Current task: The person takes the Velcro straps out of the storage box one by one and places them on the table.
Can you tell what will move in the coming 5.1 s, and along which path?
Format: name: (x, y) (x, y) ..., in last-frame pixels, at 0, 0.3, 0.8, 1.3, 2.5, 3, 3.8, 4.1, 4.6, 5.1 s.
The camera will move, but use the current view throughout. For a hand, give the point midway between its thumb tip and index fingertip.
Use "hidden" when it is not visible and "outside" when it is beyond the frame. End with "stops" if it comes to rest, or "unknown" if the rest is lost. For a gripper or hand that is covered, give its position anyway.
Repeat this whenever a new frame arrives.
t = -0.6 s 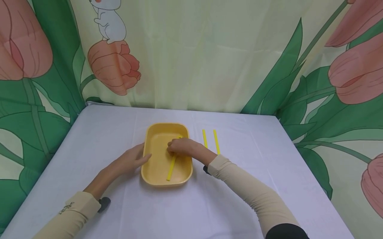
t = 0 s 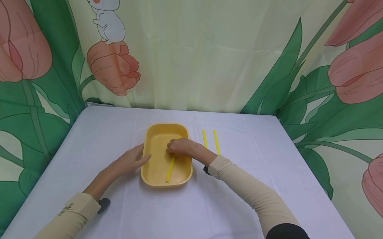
yellow Velcro strap: (173, 160) (172, 160) (169, 151) (166, 146) (185, 127) (201, 119) (217, 122) (226, 125) (230, 145) (229, 149)
right hand: (175, 154) (176, 154) (173, 150) (169, 147) (188, 130) (203, 124) (218, 126) (228, 128) (233, 145) (232, 149)

